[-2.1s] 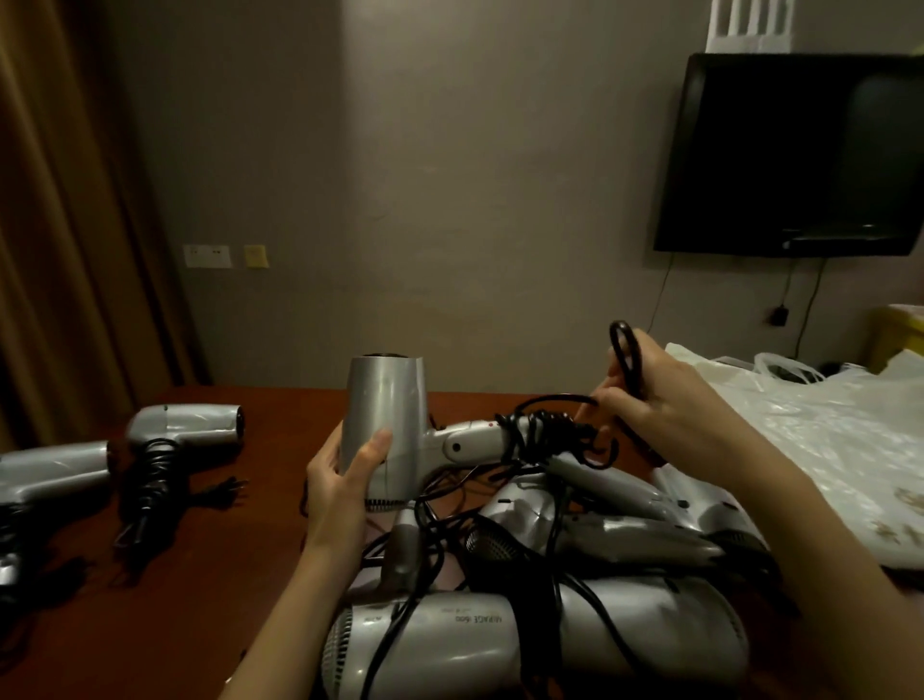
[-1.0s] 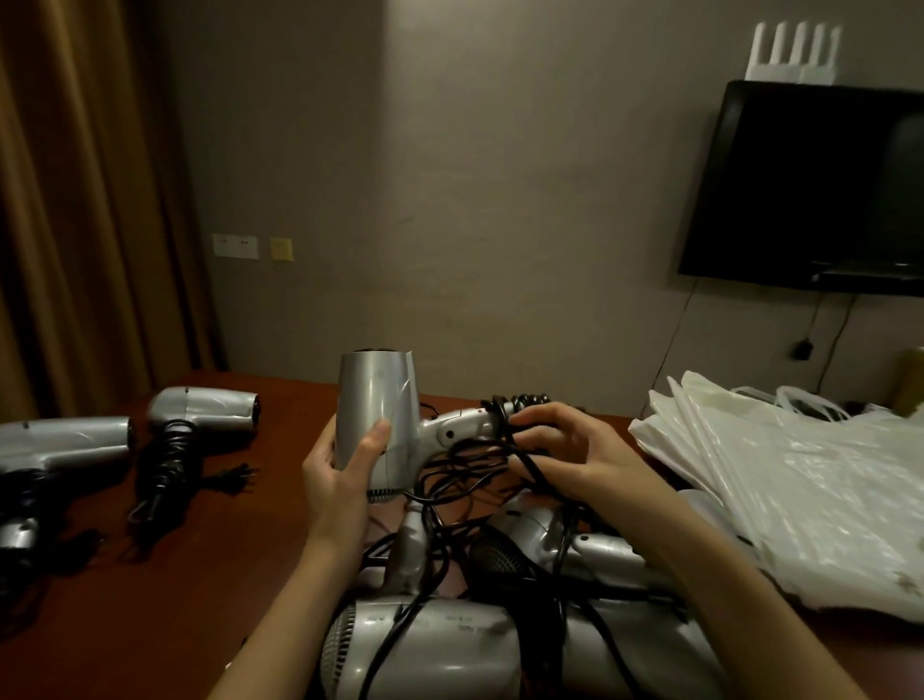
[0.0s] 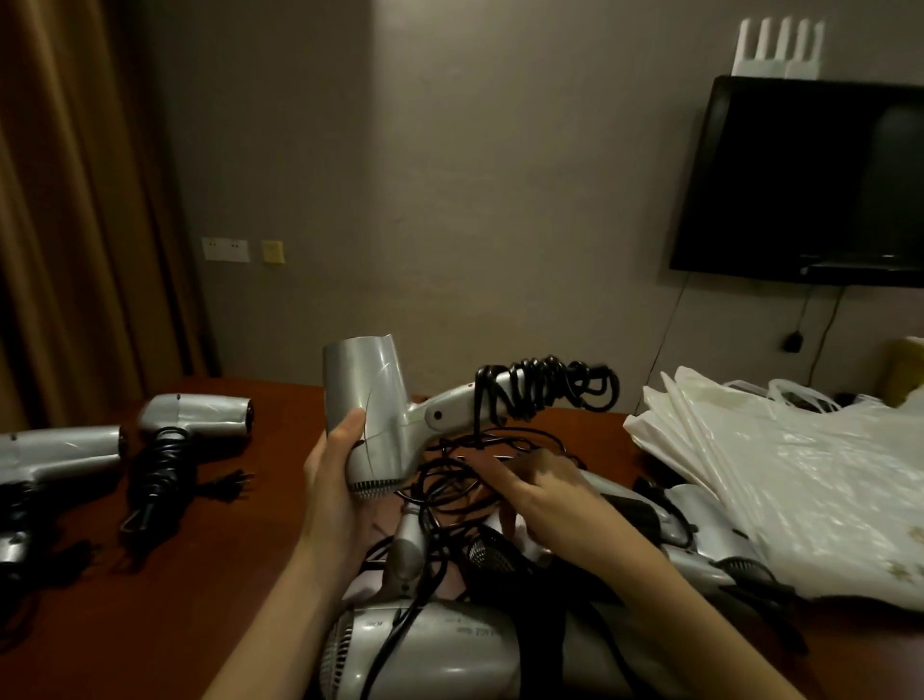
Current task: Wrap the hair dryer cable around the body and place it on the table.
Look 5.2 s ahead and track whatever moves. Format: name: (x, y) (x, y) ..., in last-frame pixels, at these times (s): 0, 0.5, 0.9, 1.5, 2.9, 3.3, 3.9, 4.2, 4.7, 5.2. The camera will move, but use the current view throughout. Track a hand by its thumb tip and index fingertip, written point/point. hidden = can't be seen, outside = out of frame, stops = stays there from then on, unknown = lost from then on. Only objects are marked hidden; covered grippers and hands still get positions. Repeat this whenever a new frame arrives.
silver hair dryer with black cord: (393, 419) (430, 440) (450, 464) (436, 451) (339, 408) (360, 408) (347, 405) (394, 428) (412, 443) (384, 431)
left hand: (369, 412)/(383, 395) (402, 445)/(441, 425) (423, 468)/(443, 442) (420, 444)/(430, 408) (322, 404)/(306, 392) (336, 401)/(335, 386) (314, 404)/(341, 389) (363, 416)/(401, 415) (394, 443)/(394, 404) (370, 422)/(366, 405)
right hand: (487, 455)/(449, 479) (511, 489)/(513, 467) (524, 456)/(509, 430) (556, 378)/(514, 399) (479, 450)/(470, 476) (462, 516)/(474, 523) (466, 461)/(489, 459) (531, 394)/(529, 401) (494, 403)/(500, 424) (485, 457)/(458, 447)

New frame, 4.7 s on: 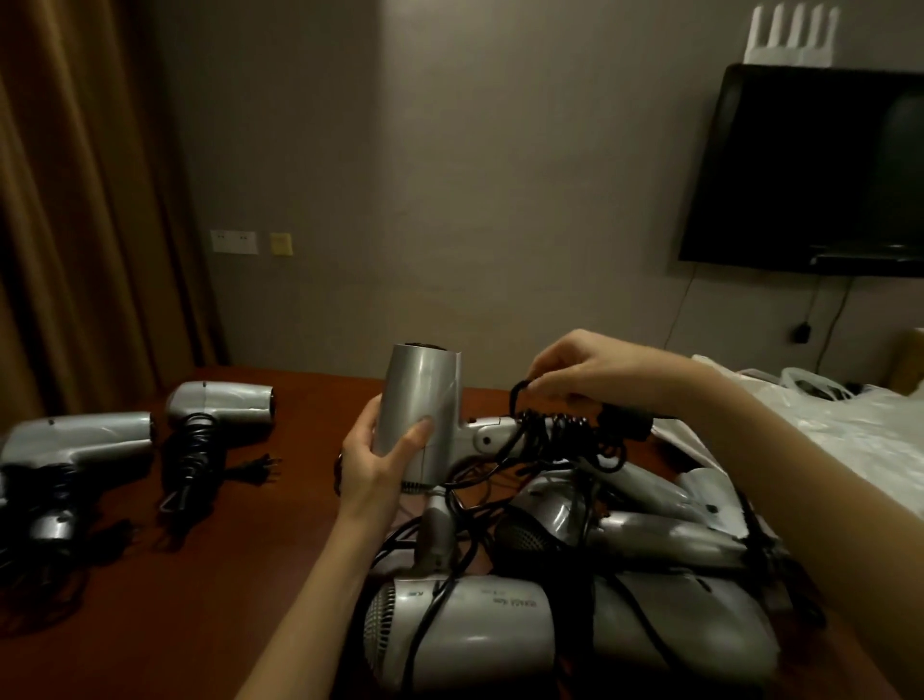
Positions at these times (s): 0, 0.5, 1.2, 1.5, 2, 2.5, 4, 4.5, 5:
silver hair dryer with black cord: (443, 426) (415, 415) (413, 406) (396, 404) (398, 393) (421, 413) (392, 399) (388, 406) (400, 428)
left hand: (429, 425)/(422, 389) (402, 405)/(395, 390) (392, 396)/(394, 387) (373, 396)/(383, 385) (368, 394)/(408, 376) (408, 412)/(414, 390) (380, 394)/(364, 391) (367, 385)/(379, 390) (386, 399)/(417, 420)
right hand: (522, 387)/(527, 407) (515, 438)/(489, 429) (544, 455)/(528, 459) (522, 430)/(518, 496) (499, 411)/(496, 433) (538, 383)/(536, 401) (462, 407)/(453, 422) (455, 437)/(456, 441) (505, 458)/(478, 437)

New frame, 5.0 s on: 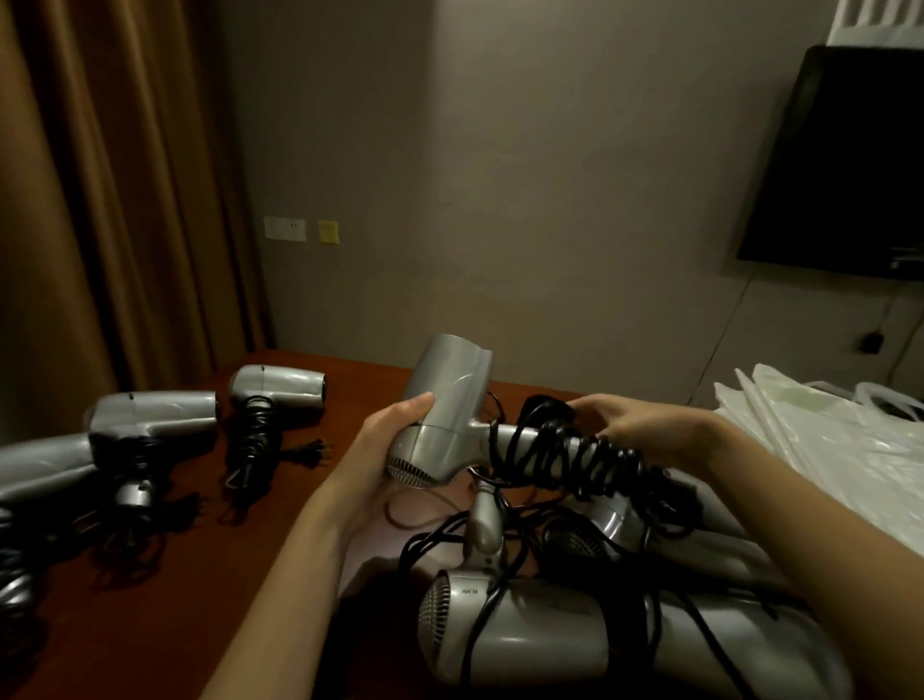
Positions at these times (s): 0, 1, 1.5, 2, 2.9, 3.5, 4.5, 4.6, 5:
silver hair dryer with black cord: (462, 427) (148, 383) (175, 375) (213, 379) (222, 385) stops
silver hair dryer with black cord: (718, 511) (718, 511) (718, 511) (718, 511) (718, 511) hidden (411, 228) (387, 260) (338, 282)
left hand: (443, 396)/(472, 418) (161, 419)/(150, 389) (193, 448)/(213, 408) (225, 453)/(221, 410) (541, 461)/(536, 422) (568, 359)/(548, 406) (359, 318)/(374, 322) (319, 337)/(320, 347) (355, 371)/(352, 376)
right hand: (559, 462)/(530, 438) (149, 385)/(189, 406) (189, 405)/(230, 423) (298, 430)/(312, 423) (598, 443)/(602, 423) (620, 388)/(630, 394) (354, 496)/(375, 508) (417, 447)/(429, 460) (510, 368)/(526, 412)

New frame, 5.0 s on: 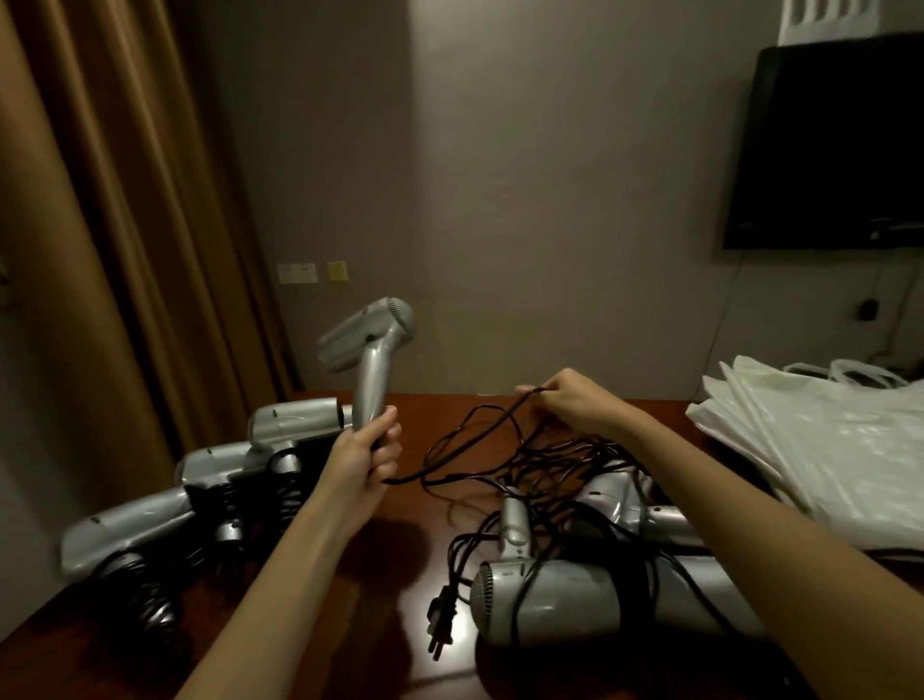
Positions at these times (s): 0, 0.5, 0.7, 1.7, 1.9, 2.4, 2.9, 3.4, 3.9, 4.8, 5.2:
silver hair dryer with black cord: (374, 343) (475, 364) (488, 374) (556, 334) (572, 345) (482, 341) (469, 375) (502, 373) (506, 357) (428, 298) (385, 294)
left hand: (396, 412)/(395, 417) (483, 421)/(499, 431) (478, 420)/(501, 424) (601, 414)/(573, 415) (626, 409)/(612, 409) (513, 392)/(506, 400) (487, 432)/(478, 444) (519, 428)/(524, 443) (524, 406)/(527, 429) (447, 343)/(444, 351) (408, 336)/(400, 346)
right hand: (518, 393)/(536, 427) (506, 349)/(499, 364) (512, 375)/(499, 387) (573, 360)/(571, 376) (570, 330)/(568, 343) (608, 496)/(613, 509) (598, 472)/(632, 466) (590, 436)/(579, 430) (546, 380)/(557, 408) (452, 430)/(452, 433) (466, 423)/(470, 416)

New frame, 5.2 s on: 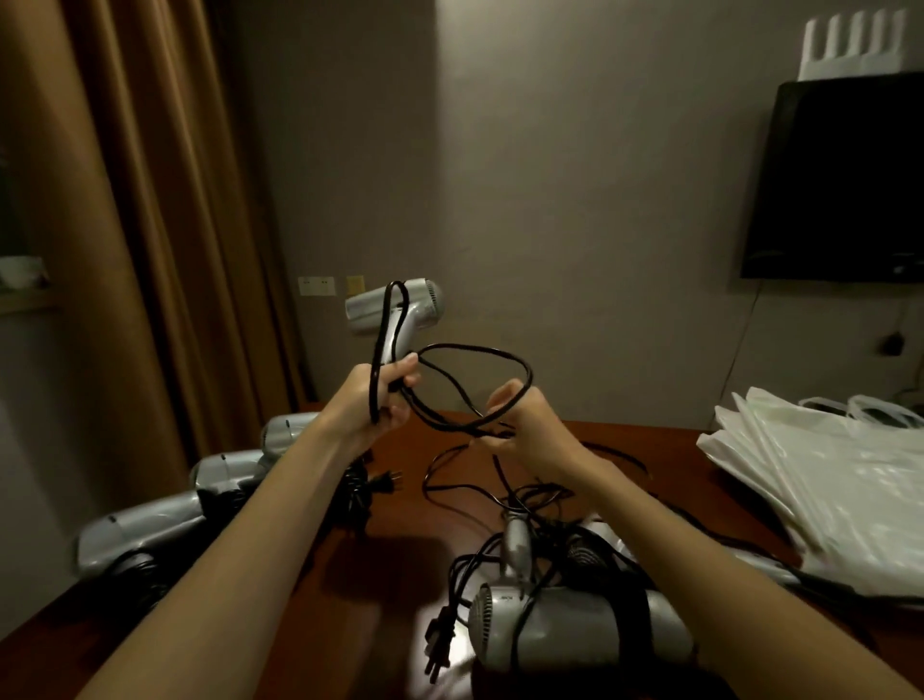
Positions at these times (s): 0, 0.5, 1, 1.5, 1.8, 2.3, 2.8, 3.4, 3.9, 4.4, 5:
silver hair dryer with black cord: (399, 315) (428, 319) (495, 334) (572, 359) (575, 337) (515, 442) (501, 451) (506, 467) (533, 484) (525, 480) (513, 469)
left hand: (419, 356)/(411, 365) (434, 373)/(429, 396) (505, 394)/(510, 409) (569, 430)/(566, 431) (597, 442)/(593, 420) (496, 418)/(503, 429) (500, 441)/(492, 445) (502, 458)/(496, 457) (540, 478)/(531, 476) (530, 482)/(516, 453) (516, 472)/(500, 446)
right hand: (472, 443)/(476, 436) (542, 452)/(531, 439) (661, 344)/(645, 323) (670, 399)/(660, 409) (552, 403)/(563, 417) (588, 476)/(576, 461) (671, 418)/(675, 470) (635, 482)/(617, 515) (646, 520)/(642, 518) (635, 464)/(653, 448) (656, 435)/(642, 447)

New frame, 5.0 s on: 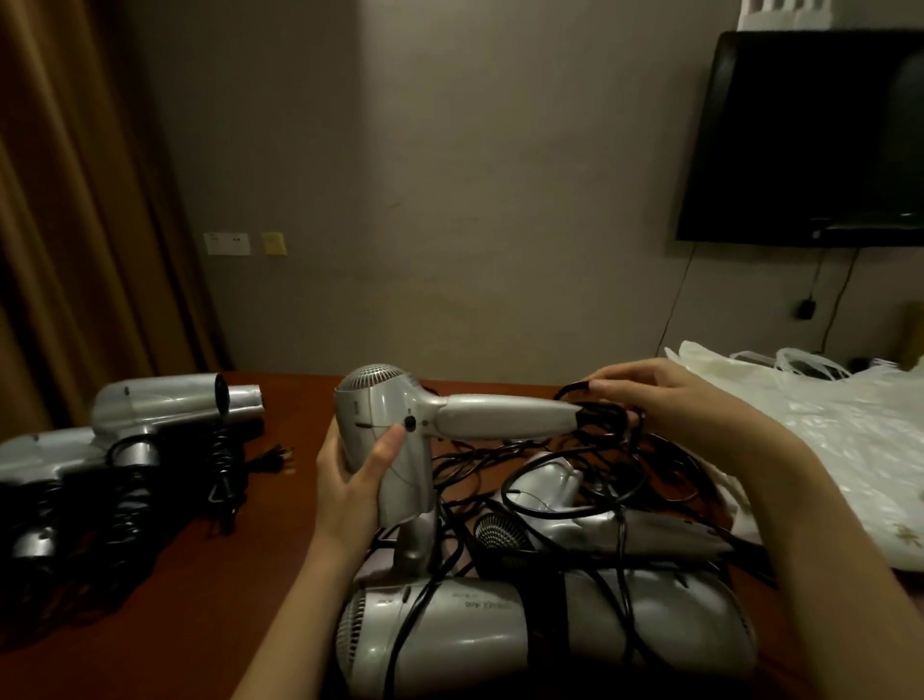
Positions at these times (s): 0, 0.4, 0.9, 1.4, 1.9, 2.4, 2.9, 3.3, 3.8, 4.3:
silver hair dryer with black cord: (404, 434) (375, 428) (387, 429) (423, 454) (402, 438) (401, 436) (435, 459) (412, 445) (393, 431) (386, 428)
left hand: (403, 436)/(393, 407) (371, 423)/(357, 404) (376, 421)/(382, 408) (429, 458)/(411, 419) (416, 439)/(389, 403) (396, 435)/(390, 412) (437, 464)/(425, 418) (421, 447)/(405, 405) (399, 429)/(379, 399) (392, 412)/(368, 403)
right hand: (580, 385)/(564, 401) (534, 408)/(492, 366) (518, 440)/(542, 469) (557, 411)/(589, 425) (543, 448)/(515, 433) (527, 462)/(545, 496) (581, 486)/(590, 491) (552, 405)/(548, 429) (548, 426)/(537, 414) (538, 450)/(525, 430)

